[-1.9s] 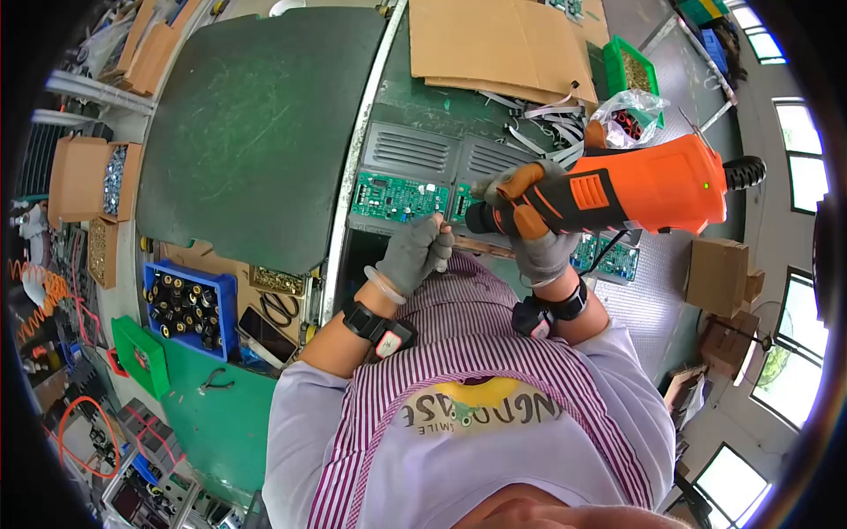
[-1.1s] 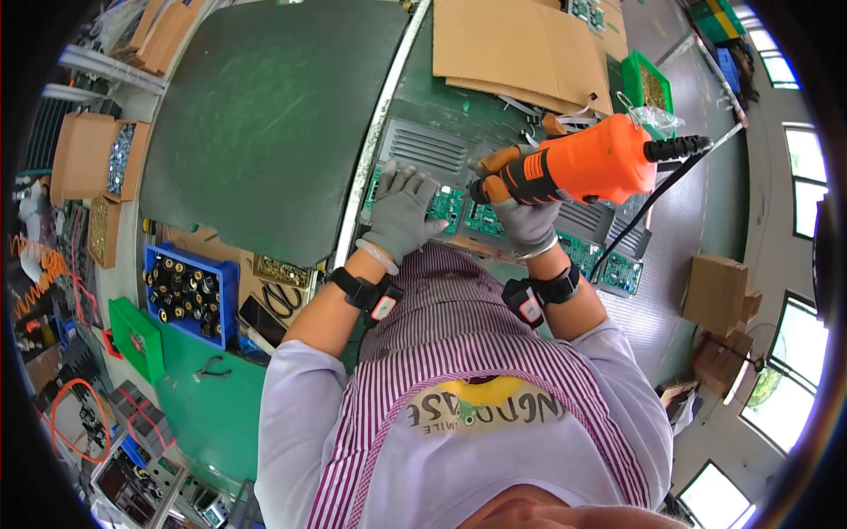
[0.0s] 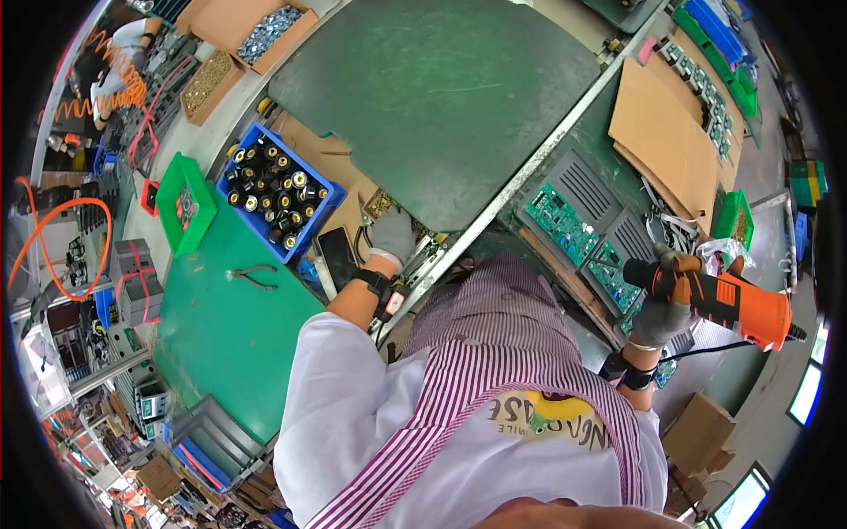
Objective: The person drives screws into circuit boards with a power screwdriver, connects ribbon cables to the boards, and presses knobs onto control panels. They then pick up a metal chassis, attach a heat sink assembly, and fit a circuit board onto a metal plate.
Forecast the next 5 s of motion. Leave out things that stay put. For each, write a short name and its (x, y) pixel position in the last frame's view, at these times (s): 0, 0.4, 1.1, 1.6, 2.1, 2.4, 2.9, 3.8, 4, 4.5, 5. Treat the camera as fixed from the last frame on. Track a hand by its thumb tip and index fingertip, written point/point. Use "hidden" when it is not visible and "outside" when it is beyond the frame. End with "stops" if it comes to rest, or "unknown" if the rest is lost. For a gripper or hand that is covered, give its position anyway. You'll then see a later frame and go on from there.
orange power screwdriver: (712, 295) (711, 307) (717, 305) (733, 312) (730, 325) (731, 316) (691, 298) (715, 286) (731, 284) (720, 247) (655, 162)
left hand: (409, 229)/(403, 215) (400, 219)/(399, 213) (386, 215)/(390, 214) (559, 232)/(561, 238) (590, 249)/(592, 256) (591, 251)/(594, 261) (561, 213)/(567, 216) (579, 212)/(578, 217) (582, 222)/(580, 230) (568, 209)/(564, 226) (510, 201)/(515, 203)
right hand: (685, 285)/(682, 259) (688, 295)/(686, 266) (694, 296)/(690, 268) (709, 302)/(700, 274) (692, 301)/(696, 288) (695, 298)/(695, 280) (644, 271)/(654, 264) (665, 265)/(669, 254) (694, 262)/(693, 246) (663, 221)/(668, 210) (596, 161)/(604, 149)

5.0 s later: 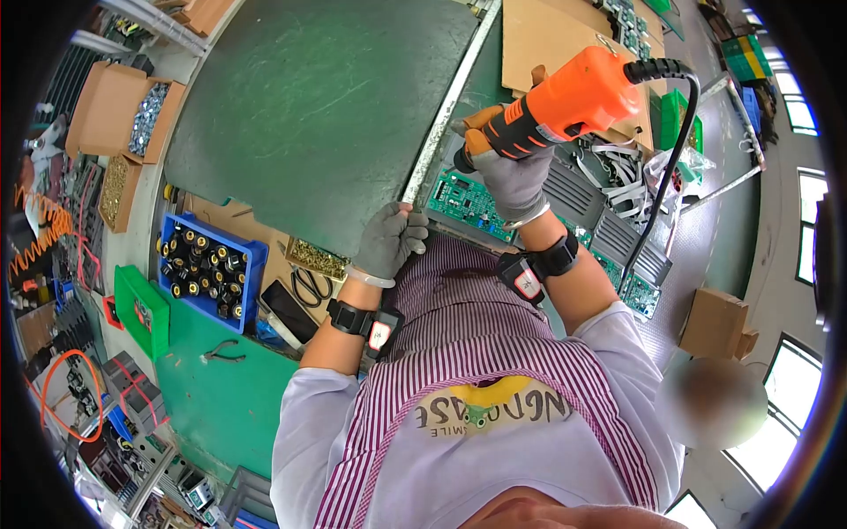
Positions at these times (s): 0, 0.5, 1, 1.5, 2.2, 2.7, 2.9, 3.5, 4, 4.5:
orange power screwdriver: (545, 115) (512, 101) (589, 166) (595, 180) (529, 158) (503, 143) (555, 178) (723, 482) (686, 367) (692, 360)
left hand: (404, 210)/(412, 209) (407, 206)/(413, 203) (415, 195)/(420, 201) (421, 202)/(428, 210) (417, 211)/(422, 220) (419, 215)/(425, 222) (375, 246)/(384, 238) (333, 250)/(335, 256) (606, 291)/(599, 286) (686, 331)/(692, 328)
right hand: (469, 142)/(474, 125) (438, 144)/(458, 115) (465, 181)/(475, 159) (468, 204)/(483, 172) (446, 186)/(446, 173) (429, 184)/(435, 171) (452, 198)/(457, 182) (714, 460)/(745, 435) (687, 360)/(691, 352) (685, 371)/(680, 358)

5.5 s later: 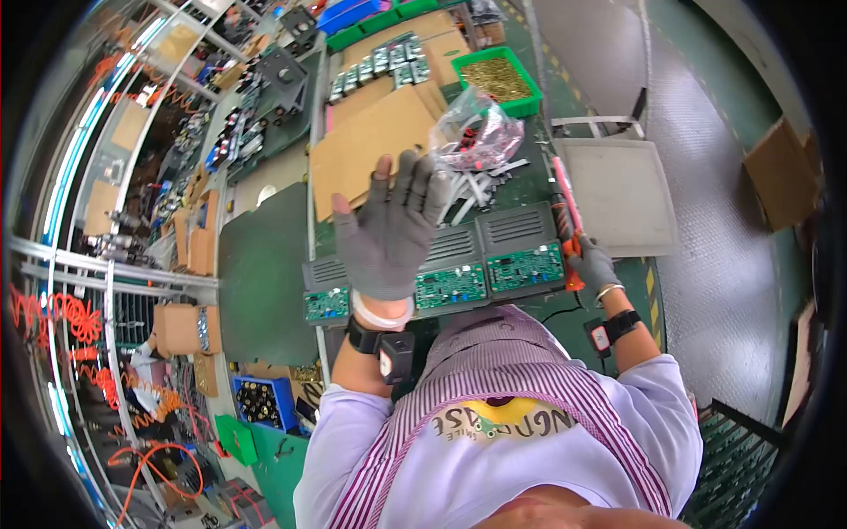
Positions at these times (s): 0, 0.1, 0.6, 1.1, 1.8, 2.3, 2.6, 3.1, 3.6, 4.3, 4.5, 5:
orange power screwdriver: (568, 251) (570, 252) (565, 229) (565, 229) (565, 229) (565, 229) (565, 229) (565, 229) (565, 229) hidden hidden hidden
white ribbon cable: hidden hidden hidden hidden hidden hidden hidden hidden hidden hidden (347, 218) (296, 272)
left hand: (335, 201)/(387, 161) (334, 202)/(385, 160) (392, 193)/(455, 156) (446, 223)/(509, 189) (414, 276)/(450, 226) (295, 311)/(306, 306) (281, 325)/(290, 320) (289, 305)/(300, 302) (301, 253)/(322, 248) (279, 314)/(288, 313) (276, 331)/(284, 329) (278, 336)/(283, 329)
right hand: (573, 258)/(580, 232) (574, 255)/(578, 230) (553, 245)/(549, 233) (501, 272)/(495, 273) (454, 291)/(455, 287) (425, 215)/(428, 207) (424, 226)/(426, 217) (398, 149)/(401, 146) (327, 286)/(318, 270) (378, 219)/(384, 212) (338, 203)/(340, 204) (308, 298)/(310, 294)

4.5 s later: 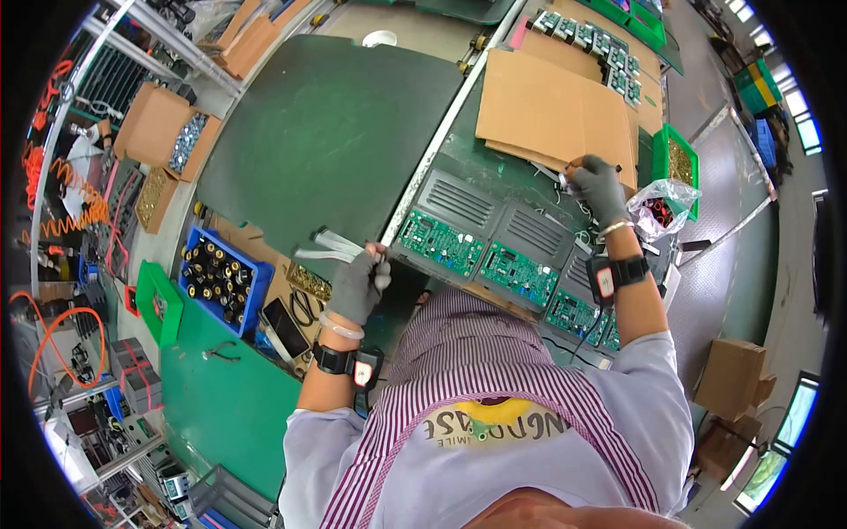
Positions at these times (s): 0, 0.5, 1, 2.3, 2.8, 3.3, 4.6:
white ribbon cable: (572, 196) (445, 181) (448, 186) stops
left hand: (372, 249)/(382, 250) (361, 252)/(370, 243) (350, 245)/(362, 242) (418, 219)/(429, 215) (423, 236)/(430, 230) (450, 242)/(458, 240) (506, 257)/(511, 242)
right hand: (574, 172)/(568, 171) (430, 224)/(432, 218) (425, 224)/(426, 219) (521, 260)/(521, 254) (520, 260)/(522, 256) (523, 255)/(525, 248) (582, 304)/(583, 299)

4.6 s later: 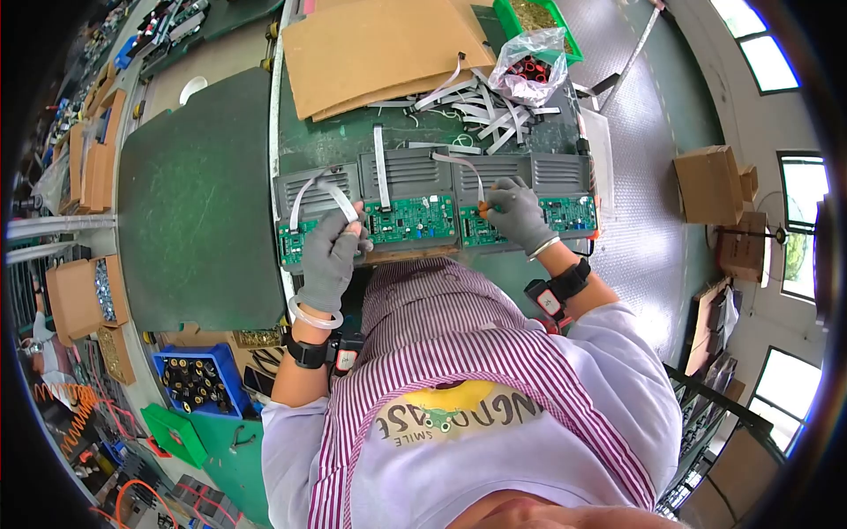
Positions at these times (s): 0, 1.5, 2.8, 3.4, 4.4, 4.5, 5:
white ribbon cable: (341, 201) (377, 194) (419, 184) (561, 169) (554, 163) stops
left hand: (357, 225)/(359, 205) (386, 234)/(385, 226) (420, 221)/(417, 214) (520, 211)/(519, 192) (392, 169)/(417, 167) (397, 163)/(429, 156) (390, 119)/(462, 96)
right hand: (491, 211)/(489, 205) (486, 210)/(486, 194) (492, 200)/(497, 181) (571, 201)/(572, 186) (568, 209)/(566, 205) (565, 210)/(563, 205) (466, 194)/(437, 184)

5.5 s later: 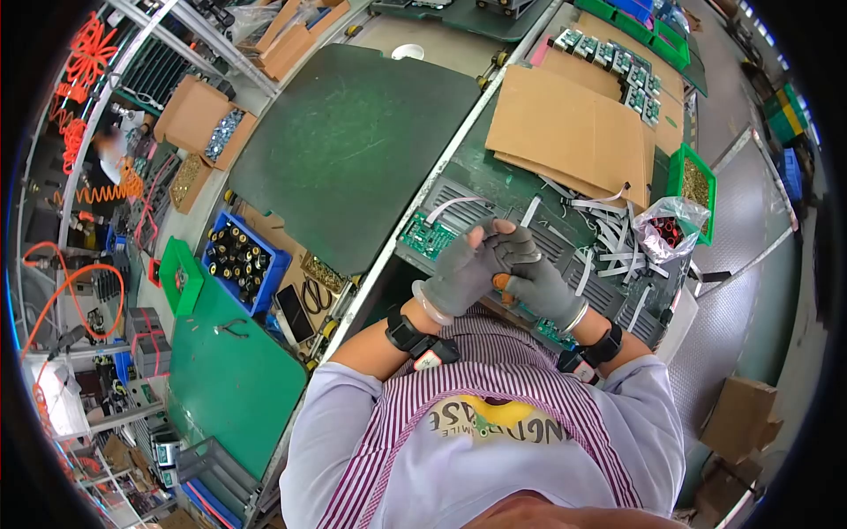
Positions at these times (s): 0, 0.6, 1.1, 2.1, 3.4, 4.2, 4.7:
gray control panel with circuit board: (437, 225) (437, 225) (450, 226) (297, 196) (314, 189) stops
gray control panel with circuit board: (524, 267) (524, 267) (526, 264) (372, 180) (375, 182) (375, 183) (379, 178)
white ribbon cable: (531, 212) (531, 212) (531, 212) (344, 216) (343, 219) hidden hidden
left hand: (471, 231)/(508, 228) (383, 215)/(408, 202) (411, 258)/(435, 210) (277, 164)/(277, 181) (327, 172)/(326, 167) (383, 166)/(379, 161) (405, 160)/(401, 155)
right hand: (501, 279)/(493, 268) (449, 270)/(456, 257) (497, 302)/(509, 252) (350, 141)/(353, 155) (672, 237)/(671, 232) (654, 226)/(660, 219) (651, 226)/(660, 219)

